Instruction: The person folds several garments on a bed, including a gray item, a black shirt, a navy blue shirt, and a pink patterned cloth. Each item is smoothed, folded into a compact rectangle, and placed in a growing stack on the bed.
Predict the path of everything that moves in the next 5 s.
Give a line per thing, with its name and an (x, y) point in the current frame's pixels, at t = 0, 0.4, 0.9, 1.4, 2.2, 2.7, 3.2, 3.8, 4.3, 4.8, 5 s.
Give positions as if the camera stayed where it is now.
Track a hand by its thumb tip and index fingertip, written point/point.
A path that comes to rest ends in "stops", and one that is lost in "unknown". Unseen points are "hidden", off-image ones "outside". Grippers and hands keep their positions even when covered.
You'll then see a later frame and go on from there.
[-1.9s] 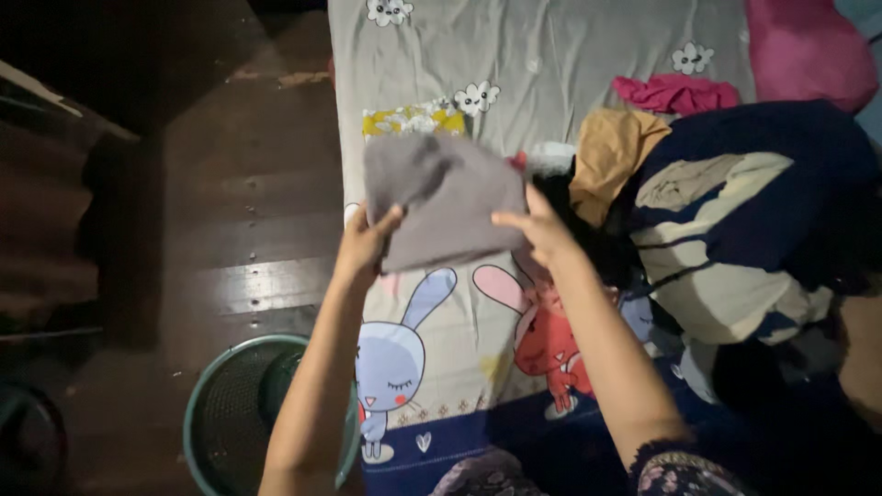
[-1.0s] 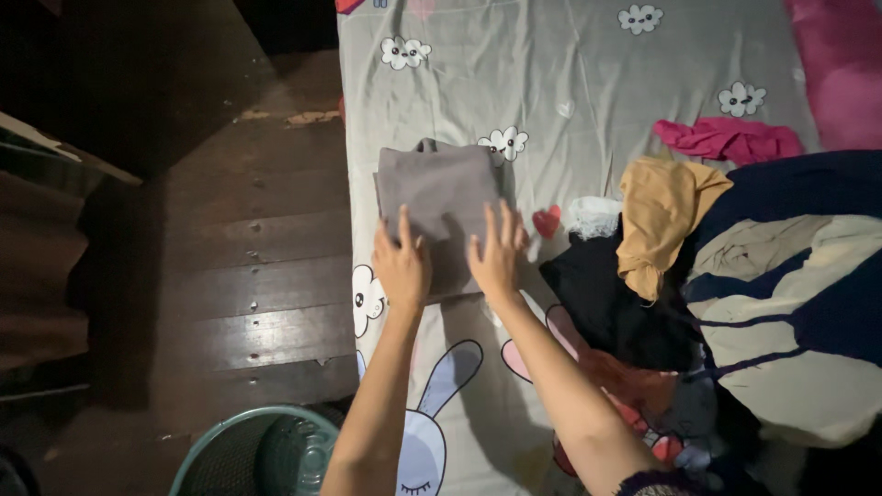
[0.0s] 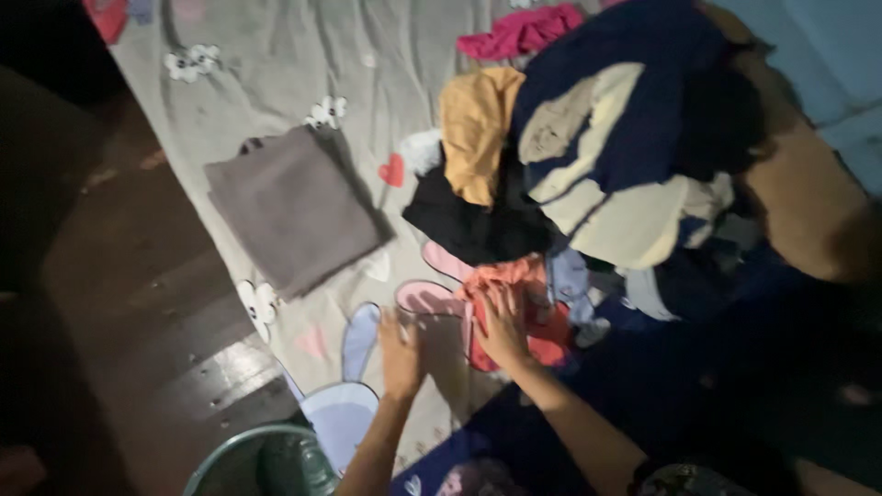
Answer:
black shorts with gray waistband: (475, 225) (475, 225) (491, 240) (579, 338) (532, 406) (531, 414) (527, 472) (499, 451) (503, 470) (513, 473) (514, 467)
left hand: (421, 338)/(414, 312) (499, 289)/(504, 267) (537, 278)/(542, 260) outside/(718, 486) (554, 476)/(532, 405) (491, 450)/(461, 419) outside/(504, 482) (440, 483)/(454, 476) outside/(479, 488) outside outside
right hand: (474, 319)/(478, 288) (523, 362)/(526, 335) (565, 365)/(560, 341) (634, 375)/(608, 346) (673, 435)/(629, 430) (597, 458)/(572, 408) outside (570, 490)/(563, 466) (586, 471)/(550, 458) outside/(525, 481) (551, 484)/(533, 451)

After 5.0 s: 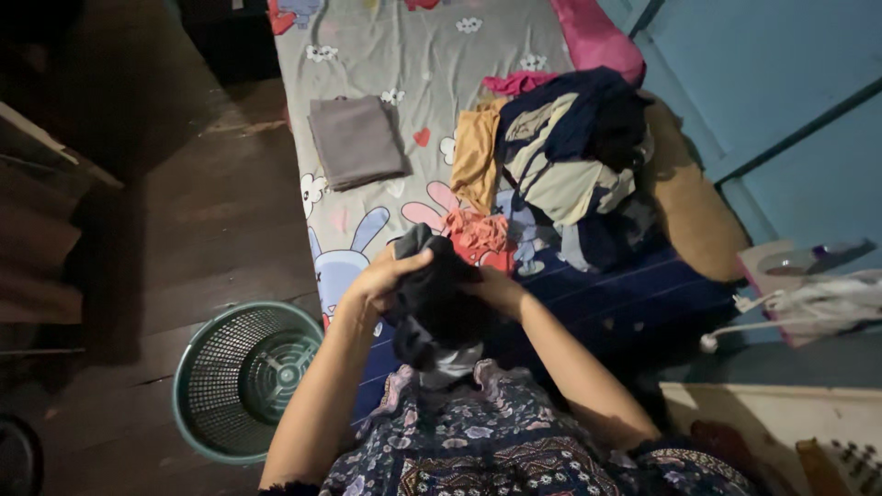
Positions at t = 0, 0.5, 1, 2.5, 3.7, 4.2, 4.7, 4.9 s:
black shorts with gray waistband: (438, 300) (446, 275) (445, 282) (422, 253) (437, 246) (429, 251) (433, 242) (425, 246)
left hand: (431, 257)/(437, 248) (429, 276)/(431, 233) (425, 229)/(425, 220) (380, 236)/(400, 228) (423, 205)/(447, 216) (406, 197)/(436, 206) (403, 190)/(438, 194) (388, 187)/(414, 195)
right hand: (458, 290)/(453, 280) (458, 225)/(444, 226) (476, 272)/(467, 260) (476, 226)/(465, 223) (475, 260)/(475, 260) (469, 234)/(444, 238) (445, 266)/(428, 245) (465, 247)/(450, 240)

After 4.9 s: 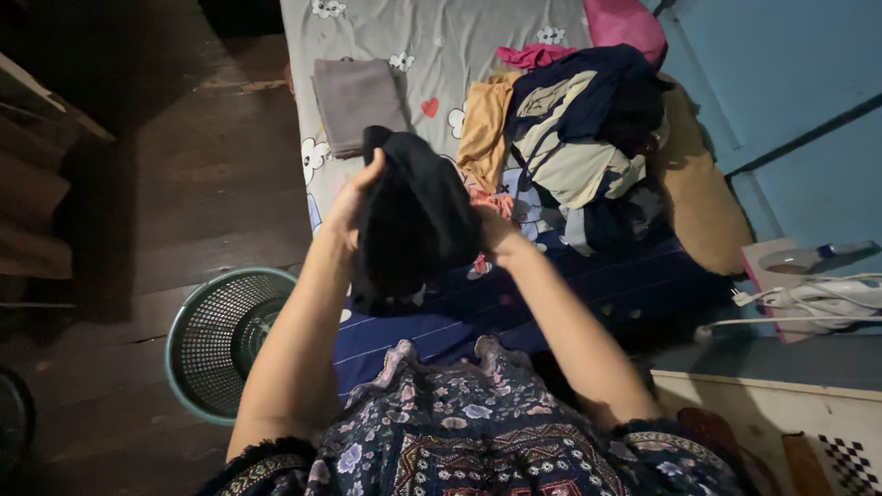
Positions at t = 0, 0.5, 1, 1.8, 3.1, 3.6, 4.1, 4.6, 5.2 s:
black shorts with gray waistband: (413, 218) (423, 215) (410, 237) (462, 220) (438, 258) (436, 257) (445, 249) (447, 249) (416, 231)
left hand: (377, 150)/(405, 162) (339, 164)/(339, 152) (413, 167)/(408, 144) (399, 242)/(389, 235) (396, 219)/(406, 213) (416, 237)/(410, 210) (408, 213)/(415, 198) (409, 220)/(421, 207) (360, 182)/(413, 178)
right hand: (455, 221)/(440, 212) (588, 172)/(598, 160) (434, 223)/(433, 191) (499, 157)/(502, 142) (453, 224)/(450, 201) (477, 202)/(446, 199) (468, 219)/(457, 204) (470, 190)/(455, 182) (438, 233)/(433, 222)

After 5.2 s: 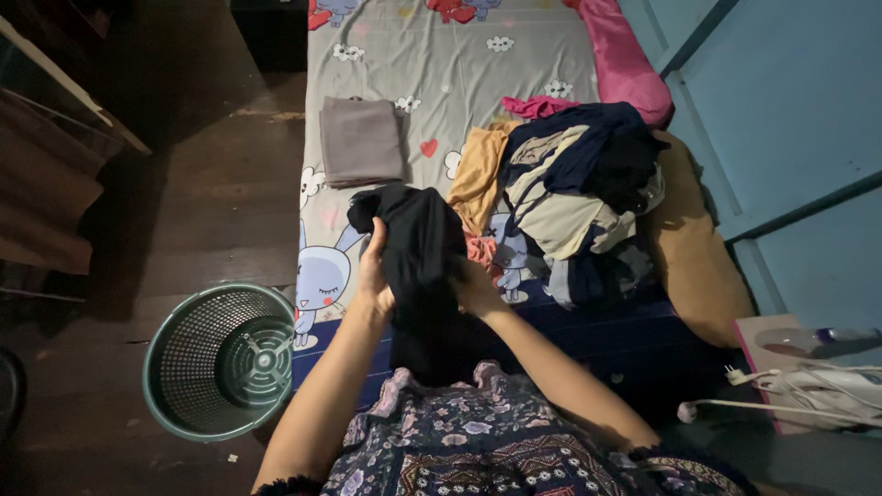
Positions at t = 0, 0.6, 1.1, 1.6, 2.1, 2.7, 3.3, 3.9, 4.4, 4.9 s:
black shorts with gray waistband: (423, 269) (413, 276) (429, 286) (432, 308) (460, 290) (474, 254) (444, 266) (430, 264) (392, 263) (393, 258)
left hand: (375, 219)/(425, 219) (352, 222)/(383, 229) (368, 241)/(369, 243) (431, 289)/(433, 261) (436, 309)/(438, 272) (345, 207)/(333, 193) (335, 201)/(334, 188) (311, 199)/(308, 188) (330, 177)/(329, 161) (345, 164)/(355, 149)
right hand: (444, 273)/(441, 261) (467, 267)/(461, 241) (568, 231)/(586, 228) (433, 269)/(435, 231) (499, 210)/(507, 207) (637, 186)/(640, 198) (531, 259)/(541, 244) (533, 258)/(563, 253) (496, 318)/(478, 302) (472, 327)/(439, 296)

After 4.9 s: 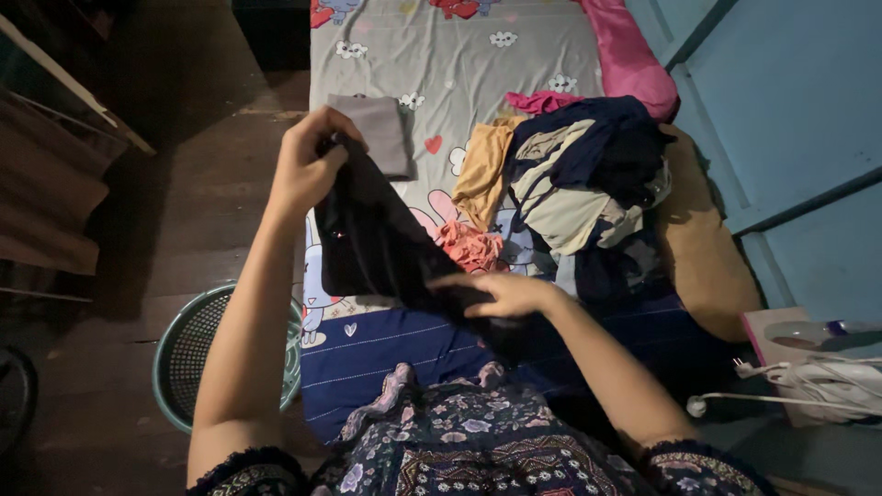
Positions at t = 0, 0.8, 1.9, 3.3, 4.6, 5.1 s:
black shorts with gray waistband: (390, 248) (477, 207) (416, 237) (421, 243) (466, 234) (395, 207)
left hand: (340, 153)/(350, 138) (430, 199)/(418, 183) (353, 247)/(334, 236) (343, 285)/(351, 272) (343, 264)/(346, 259) (280, 186)/(290, 166)
right hand: (471, 317)/(437, 286) (478, 142)/(519, 115) (453, 173)/(507, 129) (474, 177)/(553, 163) (587, 170)/(590, 171) (535, 198)/(535, 195)

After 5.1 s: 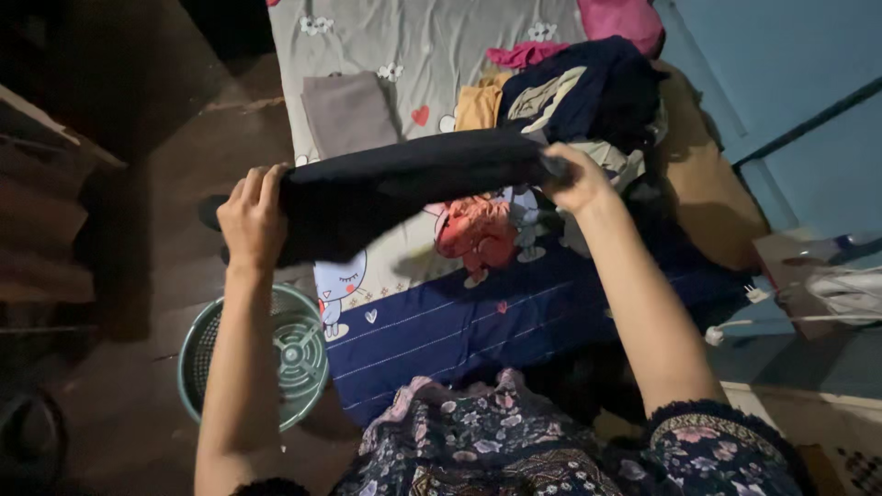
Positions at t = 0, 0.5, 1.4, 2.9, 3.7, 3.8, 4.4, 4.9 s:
black shorts with gray waistband: (400, 186) (435, 271) (441, 282) (439, 281) (450, 295) (446, 303) (438, 289) (392, 272)
left hand: (270, 185)/(276, 161) (368, 351)/(376, 332) (369, 227)/(360, 216) (374, 231)/(374, 217) (387, 255)/(364, 236) (425, 266)/(409, 242) (451, 284)/(445, 272) (350, 272)/(351, 279)
right hand: (550, 151)/(550, 147) (540, 330)/(549, 288) (522, 288)/(527, 279) (515, 264)/(510, 252) (542, 293)/(567, 280) (540, 313)/(564, 312) (520, 310)/(537, 295) (365, 298)/(373, 272)

